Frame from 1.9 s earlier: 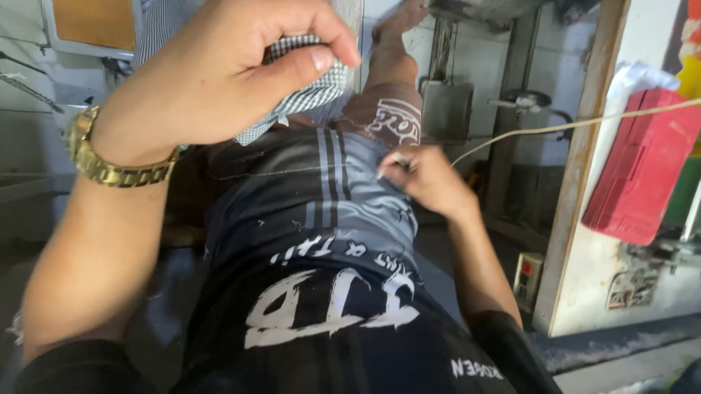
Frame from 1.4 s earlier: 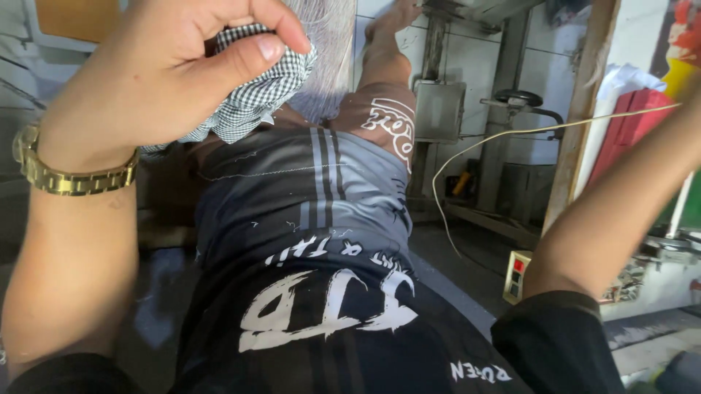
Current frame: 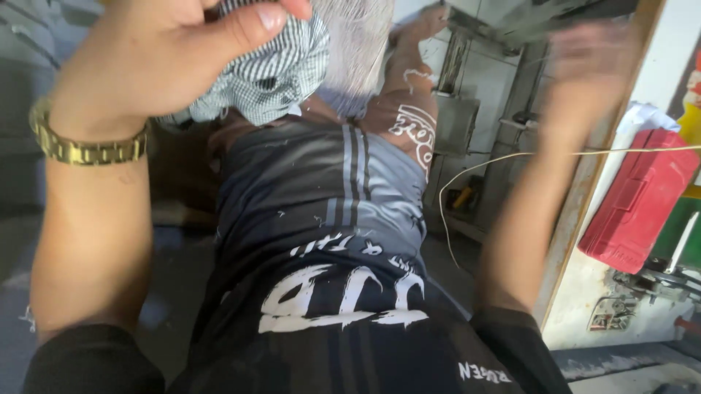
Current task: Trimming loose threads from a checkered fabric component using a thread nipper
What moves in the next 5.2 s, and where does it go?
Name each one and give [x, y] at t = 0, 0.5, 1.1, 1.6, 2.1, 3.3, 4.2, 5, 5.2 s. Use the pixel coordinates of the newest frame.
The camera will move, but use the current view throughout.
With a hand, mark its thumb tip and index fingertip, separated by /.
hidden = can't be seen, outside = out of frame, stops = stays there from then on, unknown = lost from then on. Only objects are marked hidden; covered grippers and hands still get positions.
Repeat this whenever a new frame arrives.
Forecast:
black-and-white checkered fabric: [263, 74] [255, 74] [277, 82] [274, 78] [259, 90] [411, 134] [315, 117] [382, 107] [400, 166]
black thread nipper: hidden hidden [482, 73] [463, 86] [445, 98] [614, 149] [504, 146] [569, 146] [525, 152]
left hand: [277, 14]/[302, 18] [256, 28]/[283, 30] [280, 33]/[304, 36] [267, 46]/[288, 47] [267, 57]/[280, 43] [369, 178]/[403, 102] [329, 177]/[332, 130] [450, 221]/[446, 156] [443, 216]/[407, 174]
right hand: [573, 58]/[566, 52] [499, 27]/[495, 26] [469, 69]/[466, 69] [466, 28]/[455, 26] [451, 73]/[437, 77] [557, 139]/[530, 134] [463, 136]/[447, 131] [529, 137]/[503, 133] [481, 172]/[455, 144]

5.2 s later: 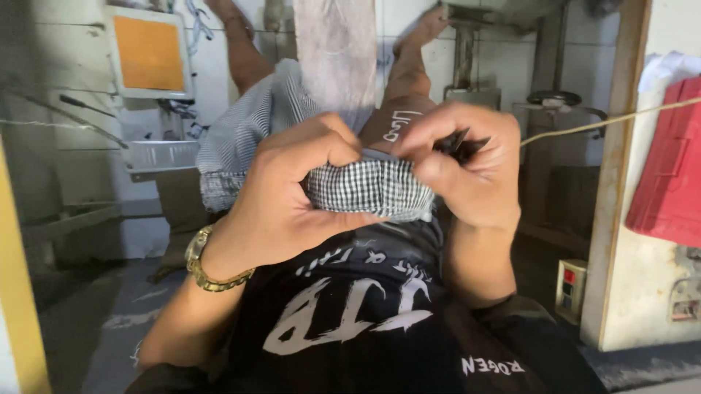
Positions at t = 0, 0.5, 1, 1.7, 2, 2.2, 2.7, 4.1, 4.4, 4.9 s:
black-and-white checkered fabric: [345, 181] [290, 178] [291, 164] [261, 143] [258, 141] [255, 138] [255, 145] [271, 155] [274, 152] [279, 155]
black thread nipper: [460, 146] [386, 164] [472, 125] [374, 237] [370, 236] [370, 231] [370, 237] [388, 224] [374, 212] [414, 203]
left hand: [387, 218]/[356, 186] [317, 235]/[281, 176] [330, 201]/[276, 149] [329, 211]/[312, 200] [327, 209]/[315, 207] [325, 211]/[314, 210] [322, 214]/[318, 221] [344, 210]/[341, 209] stops
right hand: [417, 173]/[400, 151] [347, 215]/[319, 135] [439, 124]/[432, 73] [374, 249]/[348, 235] [367, 246]/[343, 228] [365, 239]/[344, 232] [368, 244]/[345, 235] [362, 228]/[371, 223] [359, 221]/[364, 224] [392, 201]/[386, 213]

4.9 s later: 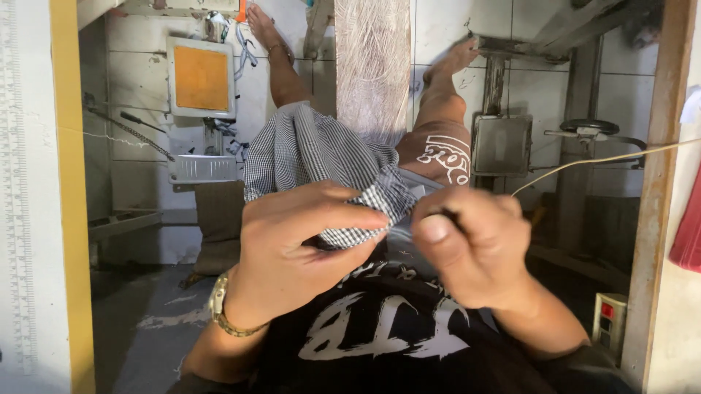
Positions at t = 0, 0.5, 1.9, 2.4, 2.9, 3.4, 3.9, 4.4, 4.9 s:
black-and-white checkered fabric: [329, 170] [336, 158] [331, 180] [325, 176] [351, 155] [365, 186] [336, 164] stops
black thread nipper: [449, 219] [457, 221] hidden [442, 238] [438, 233] [444, 227] [418, 224] [417, 231] [405, 223]
left hand: [383, 223]/[380, 220] [358, 194]/[354, 187] [374, 252]/[361, 255] [362, 243]/[354, 205] [387, 229]/[368, 182] [407, 233]/[389, 165] [385, 235]/[370, 183] [378, 244]/[370, 188] [352, 221]/[330, 190]
right hand: [429, 216]/[421, 228] [402, 226]/[415, 219] [489, 197]/[492, 195] [400, 249]/[409, 235] [418, 234]/[416, 236] [422, 230]/[420, 233] [397, 234]/[401, 247] [390, 241]/[404, 254] [382, 231]/[390, 248]

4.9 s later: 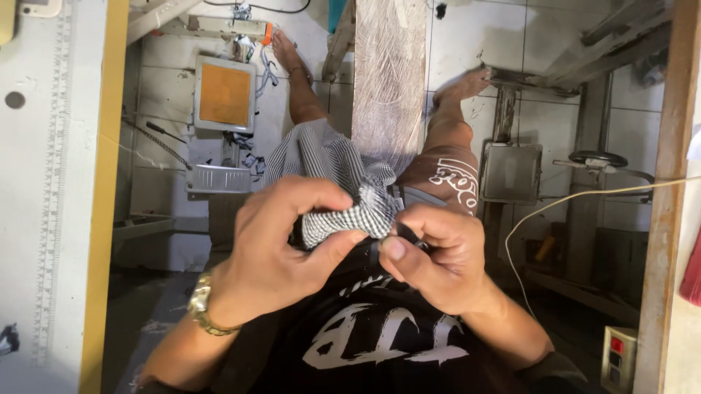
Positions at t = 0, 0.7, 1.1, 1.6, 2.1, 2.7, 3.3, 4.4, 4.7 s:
black-and-white checkered fabric: [345, 181] [342, 194] [331, 187] [296, 184] [306, 176] [356, 200] [410, 206] [361, 170] [363, 170]
black thread nipper: [410, 236] [435, 249] [444, 240] hidden hidden [492, 177] [541, 181] [455, 238] [425, 236]
left hand: [360, 232]/[342, 203] [371, 234]/[339, 244] [360, 235]/[308, 253] [252, 201]/[268, 190] [290, 237]/[278, 237] [301, 258]/[309, 253] [419, 240]/[433, 166] [380, 253]/[374, 239] [354, 222]/[353, 220]
right hand: [388, 243]/[395, 260] [384, 251]/[396, 222] [406, 232]/[410, 232] [610, 177]/[588, 159] [607, 181]/[603, 184] [450, 209]/[452, 183] [484, 198]/[486, 174] [390, 245]/[389, 220] [388, 249]/[381, 242]

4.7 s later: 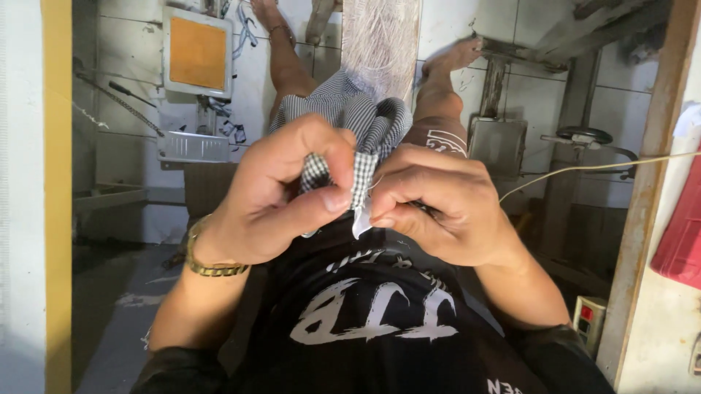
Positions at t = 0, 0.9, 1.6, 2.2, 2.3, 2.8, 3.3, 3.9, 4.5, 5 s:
black-and-white checkered fabric: [356, 131] [328, 162] [348, 163] [336, 165] [339, 164] [337, 160] [341, 165] [337, 154] [335, 167] [322, 166]
black thread nipper: [422, 208] [408, 167] [494, 194] [460, 233] [416, 265] [395, 239] [428, 217] [403, 203] [453, 185] [436, 210]
left hand: [345, 191]/[344, 188] [306, 184]/[320, 154] [338, 215]/[323, 216] [347, 234]/[313, 244] [344, 235]/[322, 251] [353, 236]/[324, 250] [359, 242]/[327, 247] [301, 201]/[315, 221] [327, 242]/[318, 248] [348, 229]/[301, 247]
right hand: [382, 221]/[372, 213] [360, 199]/[355, 168] [499, 193]/[459, 196] [443, 249]/[432, 216] [404, 277]/[391, 278] [379, 256]/[383, 273] [380, 241]/[379, 197] [369, 216]/[365, 224] [400, 193]/[396, 190] [380, 251]/[381, 236]

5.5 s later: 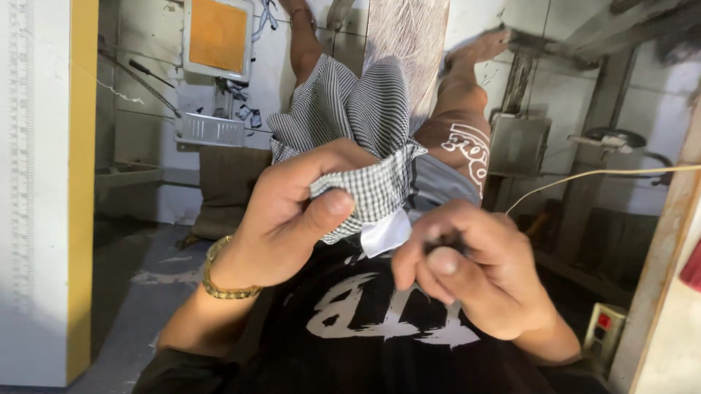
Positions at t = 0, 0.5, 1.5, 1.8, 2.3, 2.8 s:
black-and-white checkered fabric: [353, 148] [369, 149] [362, 144] [352, 149] [325, 109] [307, 104]
black thread nipper: [446, 245] [422, 244] [502, 236] [592, 156] hidden hidden
left hand: [348, 202]/[379, 186] [352, 209]/[379, 203] [340, 198]/[364, 182] [293, 182]/[319, 157] [318, 190]/[313, 152] [275, 148]/[275, 145]
right hand: [436, 257]/[422, 244] [409, 255]/[400, 266] [451, 227]/[448, 228] [583, 140]/[552, 153] unknown

